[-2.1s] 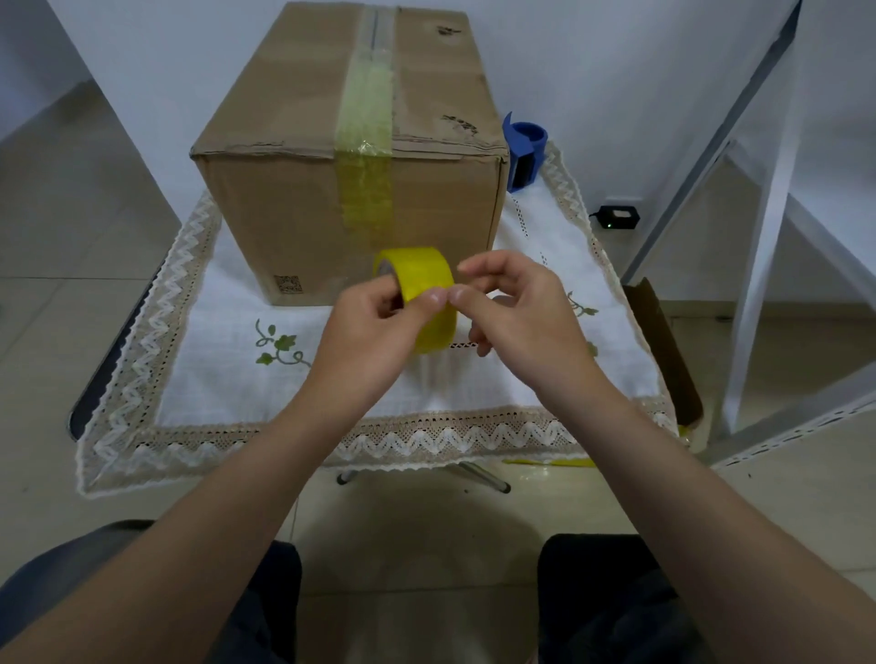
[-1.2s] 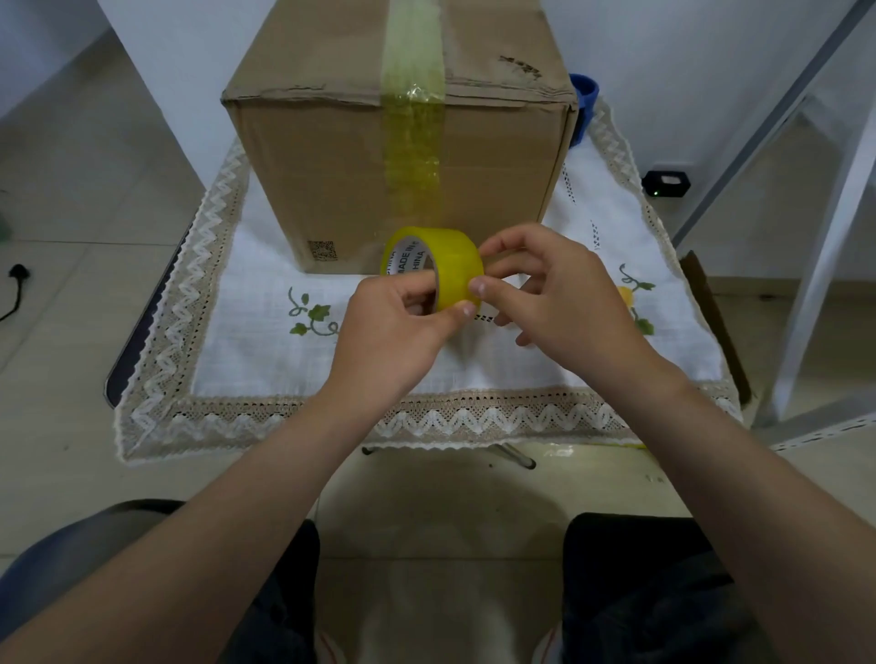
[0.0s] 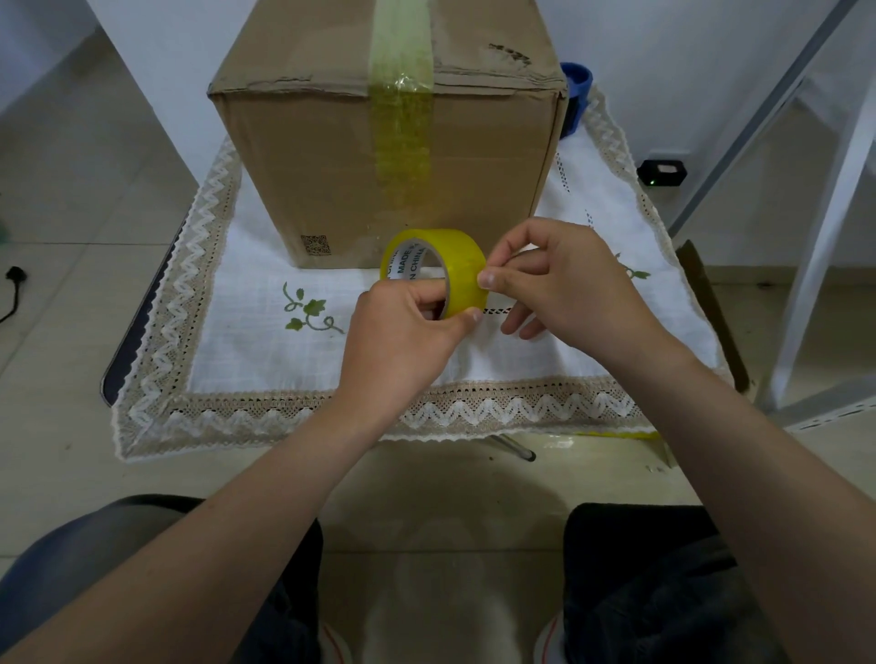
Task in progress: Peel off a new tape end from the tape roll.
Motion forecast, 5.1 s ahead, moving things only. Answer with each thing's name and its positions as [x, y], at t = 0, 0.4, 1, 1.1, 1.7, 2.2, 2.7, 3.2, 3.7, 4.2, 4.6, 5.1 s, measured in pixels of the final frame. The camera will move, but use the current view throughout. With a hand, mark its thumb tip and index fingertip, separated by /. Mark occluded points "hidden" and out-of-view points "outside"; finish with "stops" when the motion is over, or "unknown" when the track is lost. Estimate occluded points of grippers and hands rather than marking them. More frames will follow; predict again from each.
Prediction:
left hand: [479, 305]/[479, 305] [480, 305]/[480, 304] [478, 304]/[481, 302] [480, 306]/[482, 308] [475, 301]/[477, 301] [479, 301]/[476, 301] [480, 305]/[477, 310] [483, 302]/[474, 314] [479, 291]/[474, 308] [489, 290]/[461, 318] [479, 284]/[461, 319] [479, 290]/[455, 309]
right hand: [483, 274]/[496, 273] [485, 273]/[489, 275] [482, 272]/[488, 270] [484, 275]/[487, 272] [481, 272]/[482, 253] [489, 260]/[486, 252] [496, 270]/[497, 273] [495, 277]/[499, 284] [490, 258]/[490, 268] [491, 265]/[497, 271] [486, 250]/[492, 225] [492, 246]/[492, 260]

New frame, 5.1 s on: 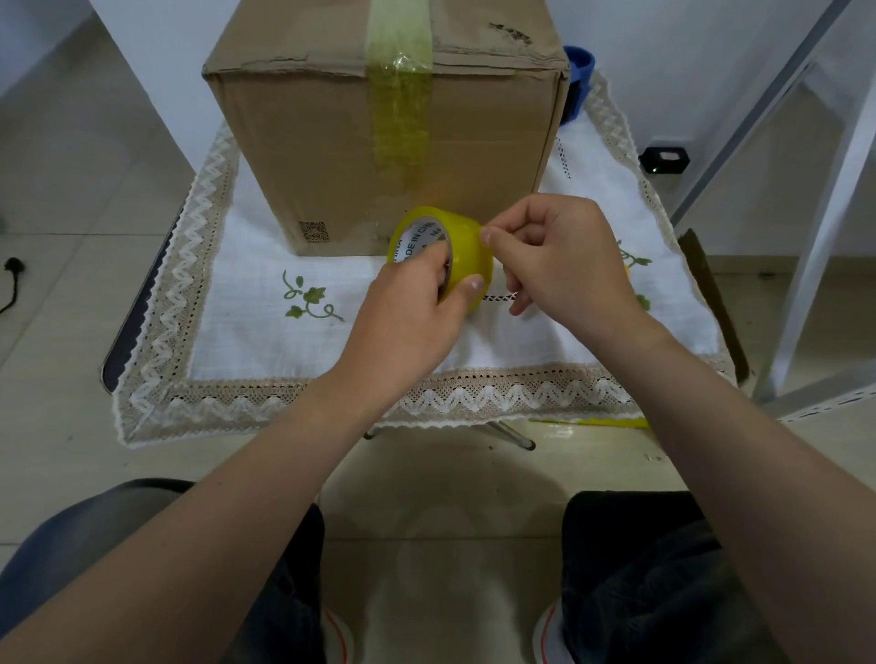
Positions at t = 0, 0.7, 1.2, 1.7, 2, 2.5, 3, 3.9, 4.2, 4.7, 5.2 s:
yellow tape roll: [441, 256] [438, 255] [436, 260] [436, 262] [435, 261] [444, 271] [456, 284] [456, 285] [457, 293] [442, 295] [450, 303]
left hand: [478, 276]/[454, 296] [465, 272]/[436, 291] [467, 257]/[444, 288] [469, 268]/[439, 297] [470, 266]/[441, 297] [465, 243]/[432, 278] [465, 246]/[480, 276] [449, 214]/[444, 201] [436, 212]/[453, 220] [420, 198]/[434, 213] [425, 205]/[441, 224]
right hand: [491, 232]/[491, 246] [484, 237]/[492, 251] [470, 213]/[497, 167] [482, 222]/[471, 230] [473, 228]/[470, 234] [478, 219]/[479, 229] [478, 208]/[475, 214] [472, 197]/[468, 204] [469, 208]/[466, 209] [470, 212]/[528, 92] [461, 225]/[461, 220]

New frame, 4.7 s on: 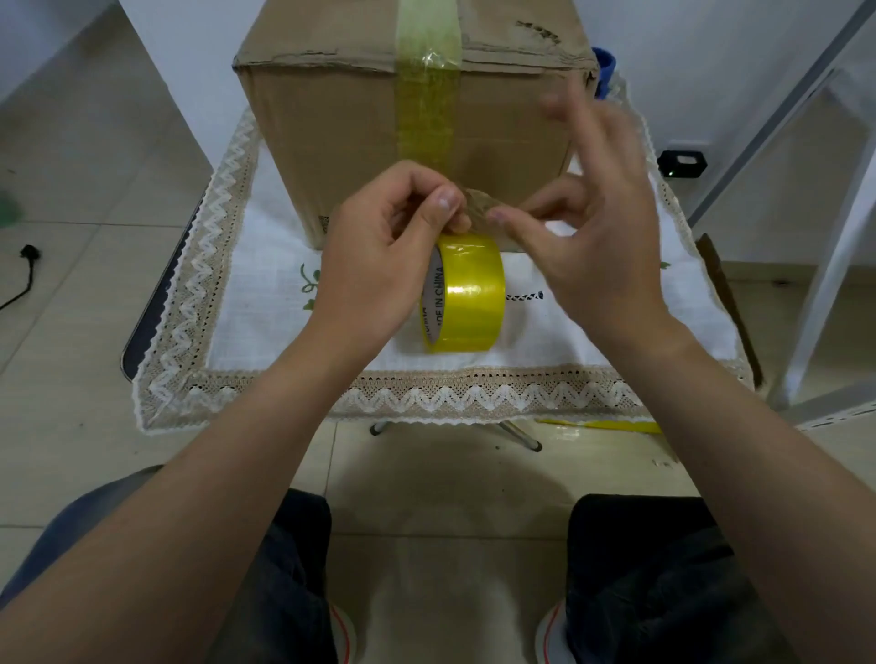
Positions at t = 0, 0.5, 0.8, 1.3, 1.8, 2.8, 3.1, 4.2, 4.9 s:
yellow tape roll: [464, 293] [472, 301] [460, 311] [464, 311] [478, 309] [463, 287] [463, 291] [476, 283] [476, 290]
left hand: [446, 195]/[461, 210] [451, 202]/[467, 221] [445, 211]/[461, 233] [457, 209]/[450, 179] [461, 224]/[471, 221] [484, 229]/[499, 209] [491, 227]/[496, 218] [480, 230]/[468, 159] [481, 232]/[479, 227]
right hand: [495, 210]/[559, 92] [485, 223]/[486, 219] [480, 231]/[481, 223] [482, 232]/[483, 228] [488, 227]/[489, 227] [492, 221]/[491, 215] [486, 221]/[490, 214] [508, 207]/[492, 225] [489, 218]/[501, 223]

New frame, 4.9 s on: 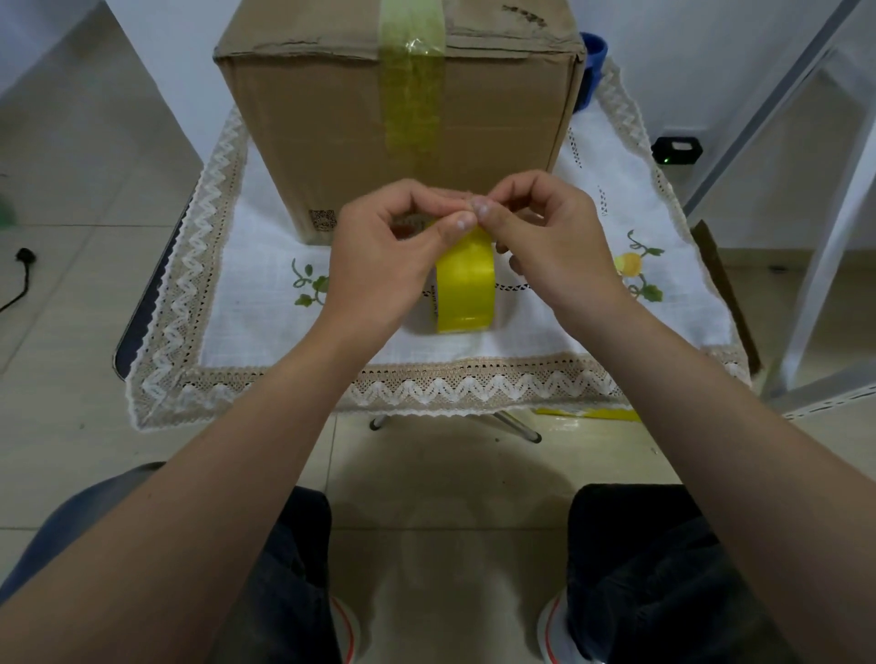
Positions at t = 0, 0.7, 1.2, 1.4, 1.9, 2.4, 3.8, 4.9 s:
yellow tape roll: [465, 281] [464, 281] [460, 268] [471, 274] [476, 279] [470, 283] [577, 217] [631, 193]
left hand: [469, 222]/[466, 217] [461, 212]/[414, 172] [468, 249]/[465, 241] [477, 264]/[479, 254] [483, 266]/[487, 271] [474, 245]/[477, 274] [458, 197]/[494, 250] [457, 166]/[493, 224]
right hand: [477, 207]/[489, 212] [471, 233]/[475, 237] [472, 227]/[489, 206] [475, 216]/[480, 221] [485, 197]/[490, 244] [484, 210]/[478, 227] [558, 180]/[592, 220] [559, 255]/[551, 232]

